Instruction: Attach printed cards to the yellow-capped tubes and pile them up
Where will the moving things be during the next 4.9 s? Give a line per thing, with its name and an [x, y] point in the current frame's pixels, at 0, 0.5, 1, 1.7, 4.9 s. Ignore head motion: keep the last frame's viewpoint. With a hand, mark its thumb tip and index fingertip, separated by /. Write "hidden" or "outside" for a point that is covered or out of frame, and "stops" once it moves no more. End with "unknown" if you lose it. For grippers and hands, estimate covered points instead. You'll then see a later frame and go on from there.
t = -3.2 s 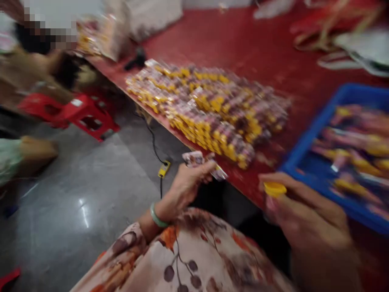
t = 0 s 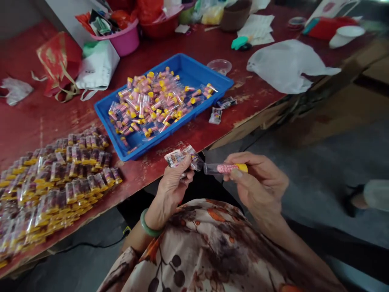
stack of printed card sleeves: [181, 157] [168, 160] [172, 161] [156, 175] hidden
yellow-capped clear tube: [226, 169] [206, 174] [210, 171] [171, 170] hidden
left hand: [192, 156]/[189, 160] [182, 157]/[180, 163] [185, 158]/[185, 163] [171, 174]/[170, 178] unknown
right hand: [231, 172]/[235, 164] [209, 181]/[209, 182] [212, 176]/[216, 172] [180, 182]/[176, 171] unknown

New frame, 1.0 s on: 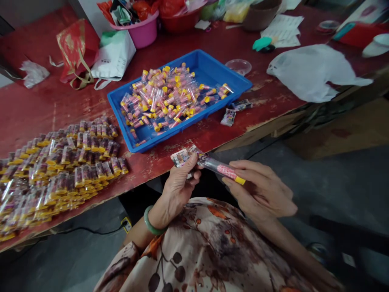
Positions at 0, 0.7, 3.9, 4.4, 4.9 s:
stack of printed card sleeves: [184, 157] [166, 169] hidden hidden [99, 254]
yellow-capped clear tube: [224, 170] [182, 165] hidden hidden [103, 240]
left hand: [199, 154]/[196, 160] [183, 169]/[180, 173] unknown
right hand: [226, 176]/[233, 172] [190, 178]/[188, 166] unknown

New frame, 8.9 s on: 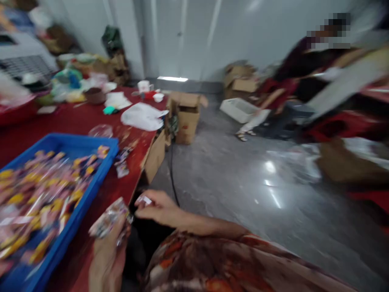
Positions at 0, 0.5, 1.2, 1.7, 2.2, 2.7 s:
stack of printed card sleeves: [109, 220] [118, 221] [117, 231] [113, 236] [109, 255] [96, 268]
yellow-capped clear tube: [143, 202] [152, 228] [150, 230] [141, 236] [125, 242] [111, 251]
left hand: [135, 215]/[124, 217] [129, 218]/[130, 221] [130, 223]/[132, 224] [129, 233]/[129, 231] [128, 252]/[132, 245] [116, 257]/[123, 260]
right hand: [138, 215]/[139, 208] [150, 232]/[145, 228] [147, 232]/[144, 231] [139, 254]/[133, 233] [130, 251]/[123, 241] [129, 249]/[110, 253]

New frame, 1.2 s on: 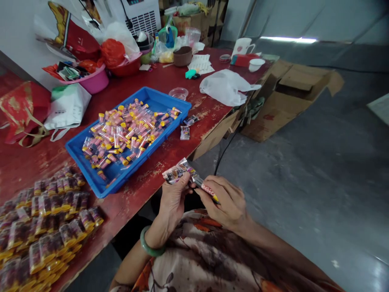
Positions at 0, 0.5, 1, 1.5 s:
stack of printed card sleeves: [177, 172] [174, 174] [169, 184] [159, 185]
yellow-capped clear tube: [206, 188] [198, 187] [184, 183] [172, 182]
left hand: [190, 173]/[188, 175] [188, 179]/[185, 178] [186, 191]/[184, 189] [175, 188]/[175, 194]
right hand: [201, 188]/[202, 186] [191, 198]/[193, 181] [185, 192]/[185, 181] [183, 190]/[174, 183]

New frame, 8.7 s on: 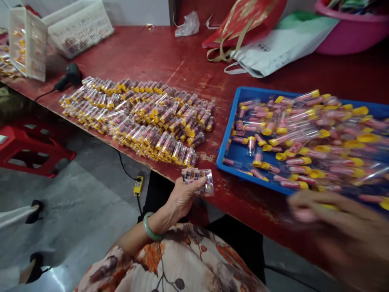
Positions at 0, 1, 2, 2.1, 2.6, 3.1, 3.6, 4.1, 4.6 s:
stack of printed card sleeves: [198, 179] [201, 184] [198, 186] [197, 186] [193, 185] [191, 182] [188, 183] [188, 181] [191, 186]
yellow-capped clear tube: hidden [244, 217] [239, 212] [239, 213] [219, 207] [219, 208] [215, 206] [213, 204] [210, 216]
left hand: [208, 178]/[205, 176] [214, 183]/[210, 179] [212, 186]/[206, 184] [213, 186]/[207, 185] [205, 184]/[204, 182] [206, 186]/[204, 184] [203, 185]/[201, 182] [203, 186]/[200, 183] [208, 194]/[200, 189]

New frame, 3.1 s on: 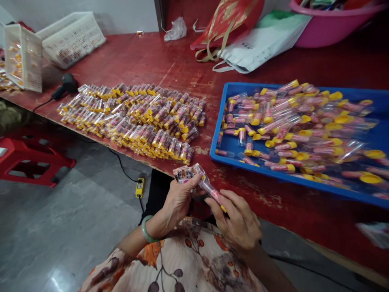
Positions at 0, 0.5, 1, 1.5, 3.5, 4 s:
yellow-capped clear tube: [213, 193] [209, 192] [207, 190] [206, 203] hidden hidden
right hand: [211, 201]/[214, 198] [210, 199]/[211, 196] [207, 199]/[209, 195] [207, 189]/[205, 189] outside outside

